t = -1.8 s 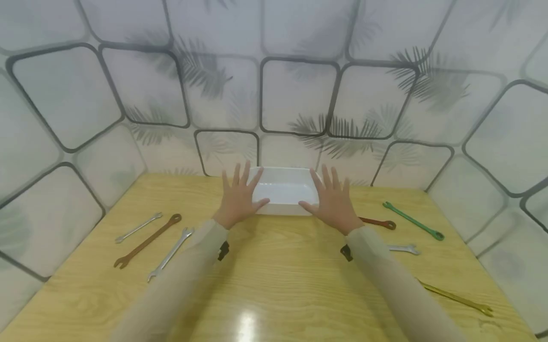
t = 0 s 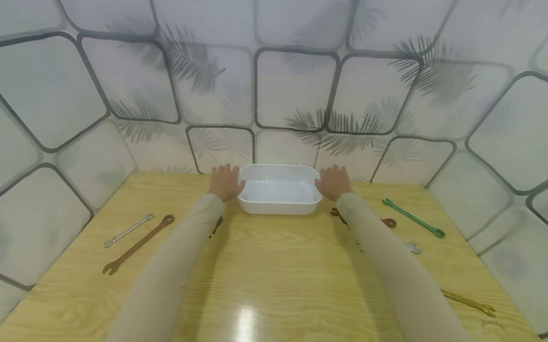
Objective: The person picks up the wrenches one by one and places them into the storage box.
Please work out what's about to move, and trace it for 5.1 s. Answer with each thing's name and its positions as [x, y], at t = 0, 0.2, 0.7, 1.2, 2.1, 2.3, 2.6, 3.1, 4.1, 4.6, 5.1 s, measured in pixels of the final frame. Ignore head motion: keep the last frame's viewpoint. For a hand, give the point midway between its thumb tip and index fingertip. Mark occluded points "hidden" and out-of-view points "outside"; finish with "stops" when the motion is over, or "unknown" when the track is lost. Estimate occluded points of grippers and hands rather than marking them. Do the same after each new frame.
white plastic storage box: [279, 189] [279, 189] [279, 189] [279, 192] [280, 202] [279, 206] [279, 210] [279, 219] [280, 238] [280, 239] [280, 243]
left hand: [240, 175] [240, 176] [241, 177] [241, 180] [239, 192] [238, 195] [238, 199] [236, 208] [230, 228] stops
right hand: [319, 178] [320, 180] [319, 182] [319, 183] [321, 195] [322, 198] [322, 203] [324, 212] [326, 225] [325, 225] [326, 230]

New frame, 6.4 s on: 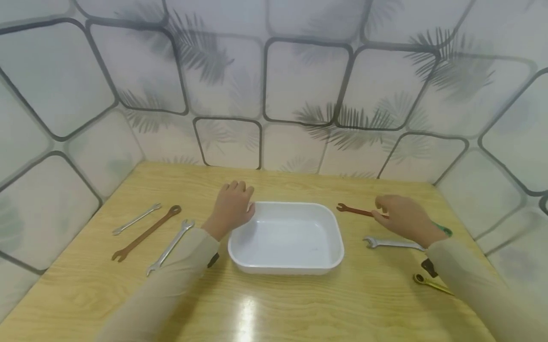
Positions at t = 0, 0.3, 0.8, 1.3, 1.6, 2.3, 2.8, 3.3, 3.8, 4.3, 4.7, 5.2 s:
right hand: [376, 214] [385, 219] [387, 234] [395, 239] [398, 242] [400, 244] [400, 244] [400, 244] [399, 244] [397, 244] stops

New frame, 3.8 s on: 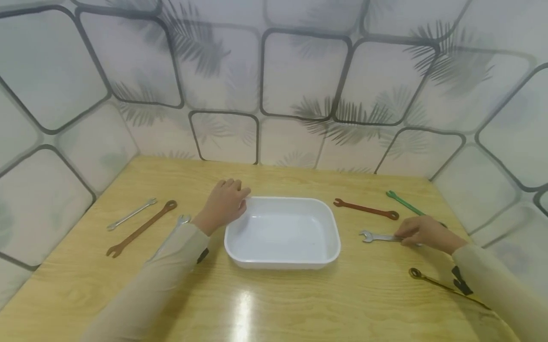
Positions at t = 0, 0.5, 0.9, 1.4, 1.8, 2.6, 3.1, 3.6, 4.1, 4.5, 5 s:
silver open-ended wrench: [390, 237] [389, 237] [390, 238] [389, 237] [388, 237] [386, 236] [383, 235] [384, 220] [376, 201] [358, 194] [319, 197]
right hand: [396, 240] [394, 240] [395, 241] [392, 240] [391, 240] [390, 239] [389, 238] [390, 223] [384, 204] [365, 197] [329, 200]

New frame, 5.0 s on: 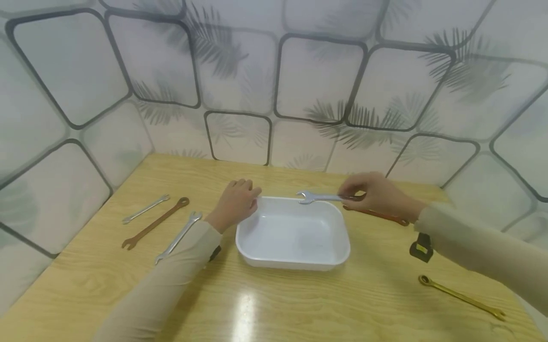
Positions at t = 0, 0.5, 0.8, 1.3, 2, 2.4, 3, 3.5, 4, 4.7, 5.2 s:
silver open-ended wrench: [331, 198] [304, 204] [295, 208] [291, 213] [285, 217] [285, 218] [285, 218] [286, 219] stops
right hand: [340, 202] [315, 206] [306, 208] [300, 214] [290, 218] [289, 219] [289, 220] stops

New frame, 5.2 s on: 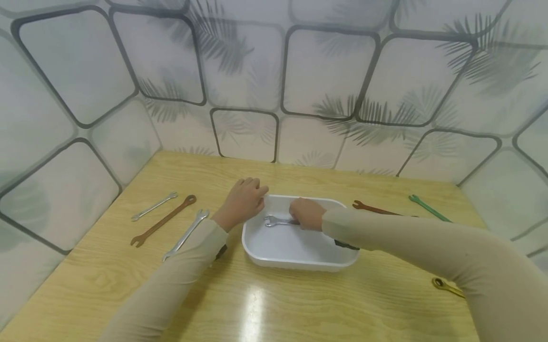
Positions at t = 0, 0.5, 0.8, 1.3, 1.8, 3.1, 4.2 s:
right hand: [299, 222] [298, 220] [302, 220] [312, 217] [332, 206] [395, 201] [390, 214]

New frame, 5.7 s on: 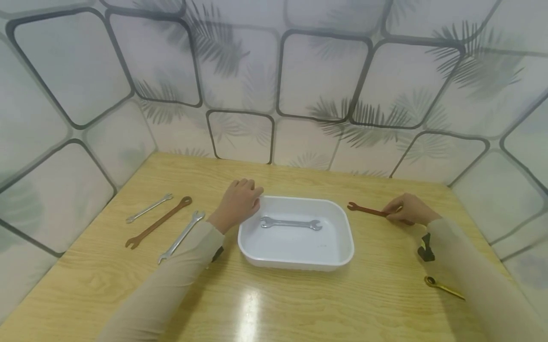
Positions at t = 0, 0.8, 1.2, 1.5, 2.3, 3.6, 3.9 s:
red combination wrench: [380, 213] [379, 212] [381, 207] [383, 203] [378, 191] [324, 196] [313, 200]
right hand: [384, 216] [385, 214] [387, 212] [391, 207] [390, 195] [338, 200] [327, 204]

